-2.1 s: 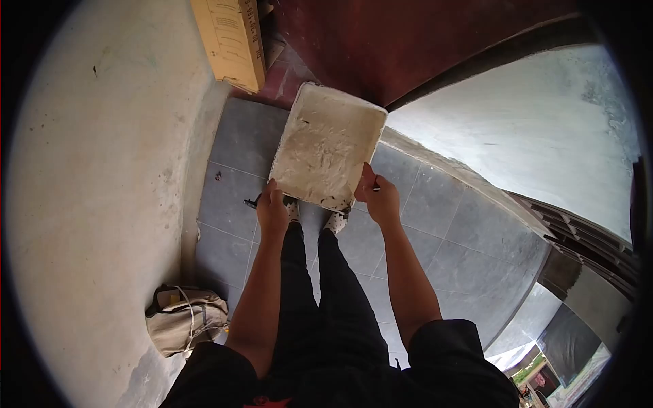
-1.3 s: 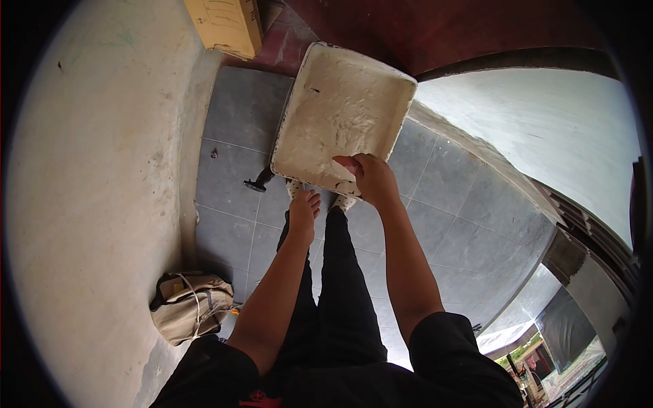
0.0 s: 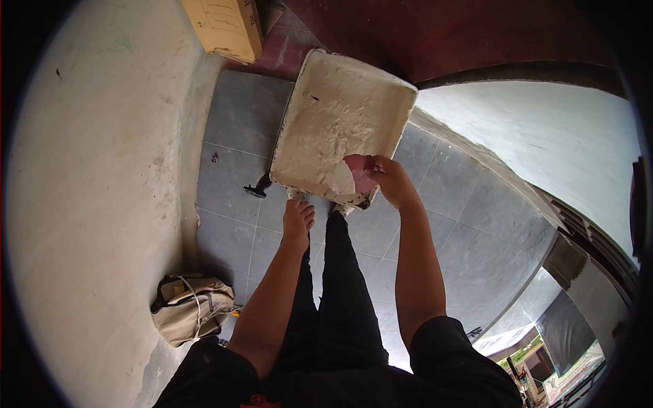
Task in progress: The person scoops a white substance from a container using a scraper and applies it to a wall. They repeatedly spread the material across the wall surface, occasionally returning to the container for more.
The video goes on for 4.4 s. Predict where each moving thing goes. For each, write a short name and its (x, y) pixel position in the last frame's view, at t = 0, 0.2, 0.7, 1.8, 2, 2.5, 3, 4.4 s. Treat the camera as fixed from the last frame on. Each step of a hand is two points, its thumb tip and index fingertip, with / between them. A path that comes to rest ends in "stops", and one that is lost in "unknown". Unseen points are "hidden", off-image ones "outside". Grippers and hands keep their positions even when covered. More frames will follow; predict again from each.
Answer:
red plastic scraper: (353, 174) (361, 171) (369, 173) (441, 208) (545, 279) hidden hidden hidden
left hand: (295, 199)/(309, 201) (295, 200)/(308, 202) (295, 202)/(310, 204) (290, 202)/(295, 187) (365, 177)/(374, 126) unknown
right hand: (368, 173)/(365, 168) (374, 171)/(369, 165) (382, 173)/(378, 164) (458, 222)/(449, 194) (547, 297)/(555, 262) unknown

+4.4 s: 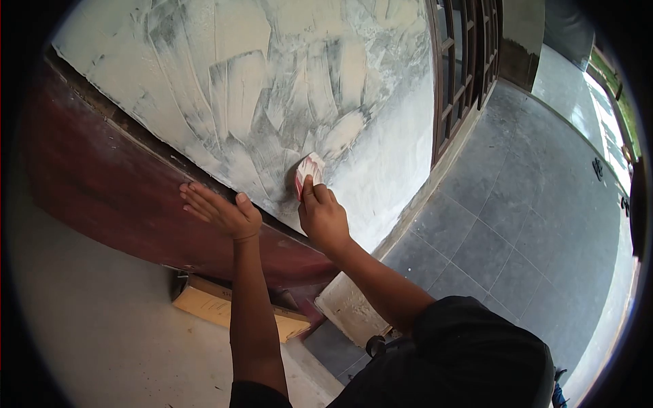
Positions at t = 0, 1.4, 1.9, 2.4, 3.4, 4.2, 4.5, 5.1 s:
red plastic scraper: (309, 173) (353, 131) (370, 130) (333, 208) (316, 172) (326, 216) (334, 226) (368, 285)
left hand: (240, 190)/(191, 183) (240, 190)/(191, 183) (240, 189)/(190, 183) (239, 191)/(191, 183) (239, 190)/(191, 183) (237, 191)/(191, 183) (236, 194)/(191, 185) (323, 346)/(324, 336)
right hand: (306, 203)/(308, 179) (345, 160)/(352, 139) (359, 155)/(366, 138) (341, 218)/(337, 212) (313, 196)/(316, 177) (337, 226)/(334, 217) (344, 237)/(343, 226) (373, 284)/(371, 281)

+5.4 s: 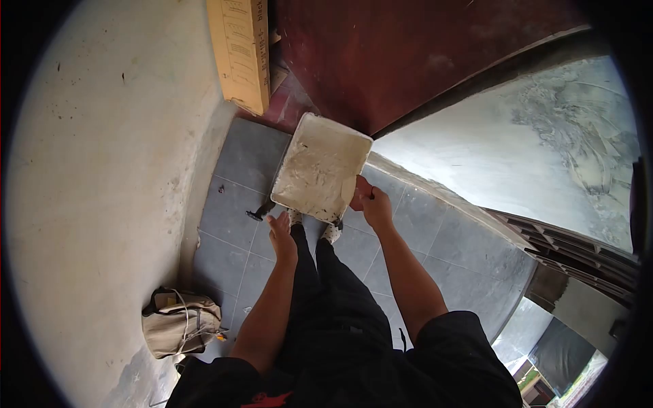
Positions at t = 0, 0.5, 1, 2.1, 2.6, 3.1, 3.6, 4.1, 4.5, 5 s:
red plastic scraper: (359, 192) (338, 159) (341, 181) (314, 203) (329, 181) (342, 192) (324, 197) (316, 205) (319, 195) (344, 183)
left hand: (267, 217)/(283, 211) (282, 229)/(303, 226) (281, 221)/(298, 219) (285, 222)/(299, 223) (289, 219)/(302, 221) (288, 220)/(301, 222) (287, 219)/(306, 221) (286, 220)/(310, 219) (283, 224)/(306, 222) (263, 223)/(286, 217)
right hand: (363, 198)/(365, 197) (345, 165)/(345, 164) (341, 184)/(343, 185) (323, 210)/(321, 203) (337, 188)/(336, 184) (345, 194)/(347, 195) (330, 198)/(328, 197) (321, 201)/(320, 201) (324, 194)/(325, 192) (353, 180)/(345, 174)

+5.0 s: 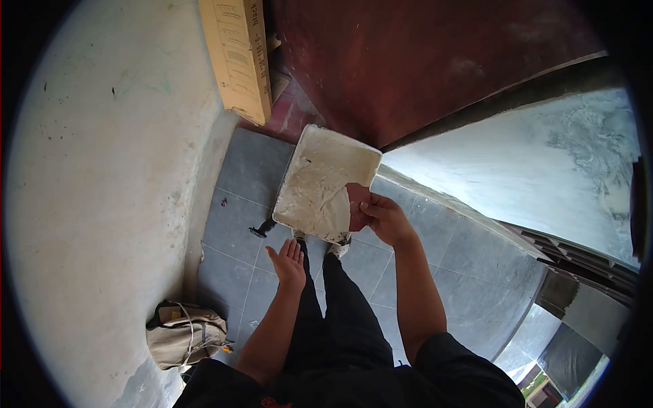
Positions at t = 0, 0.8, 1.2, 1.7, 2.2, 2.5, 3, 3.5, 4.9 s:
red plastic scraper: (350, 207) (364, 216) (384, 237) (590, 243) (616, 164) (611, 240) (598, 204) (610, 169) (629, 166)
left hand: (264, 247)/(289, 239) (226, 191)/(271, 191) (239, 165)/(292, 166) unknown
right hand: (361, 205)/(351, 197) (380, 224)/(373, 211) (407, 248)/(393, 233) (586, 258)/(588, 245) (600, 157)/(612, 165) (600, 241)/(603, 245) (588, 212)/(592, 217) (594, 190)/(606, 192) (610, 171)/(621, 176)

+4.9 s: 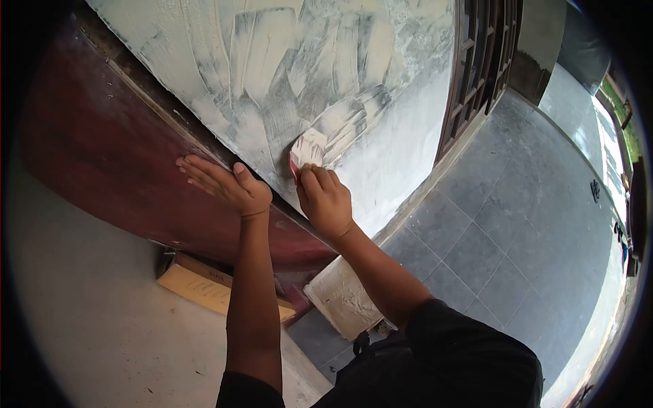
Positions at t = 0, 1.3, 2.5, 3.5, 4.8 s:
red plastic scraper: (308, 152) (343, 128) (379, 199) (384, 184) (344, 155)
right hand: (310, 181)/(310, 170) (338, 146)/(351, 130) (396, 208)/(386, 200) (401, 194)/(397, 192) (423, 148)/(418, 153)

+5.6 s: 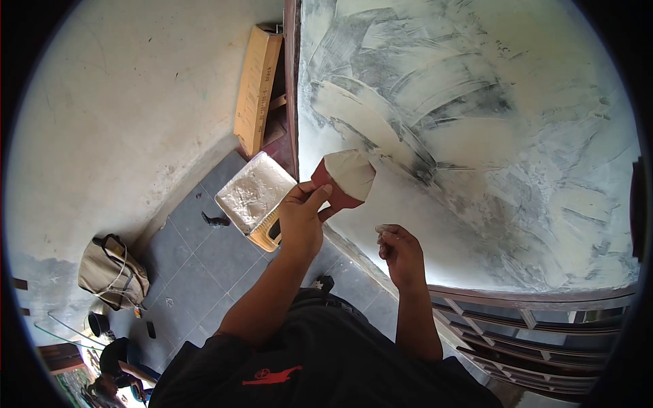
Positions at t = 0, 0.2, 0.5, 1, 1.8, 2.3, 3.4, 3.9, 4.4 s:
red plastic scraper: (344, 180) (350, 180) (353, 177) (320, 172) (355, 187) (362, 151) (321, 130) (379, 127) (408, 238)
left hand: (327, 186)/(323, 184) (326, 187)/(325, 186) (327, 187)/(325, 185) (297, 177)/(295, 175) (282, 98)/(291, 80) (282, 78)/(293, 46) (272, 68)/(292, 46) (267, 73)/(293, 47) (271, 75)/(293, 47)
right hand: (386, 234)/(380, 230) (354, 227)/(351, 222) (342, 206)/(344, 203) (302, 186)/(308, 184) (346, 198)/(352, 198) (334, 157)/(336, 159) (309, 141)/(318, 145) (346, 126)/(353, 125) (393, 233)/(395, 238)

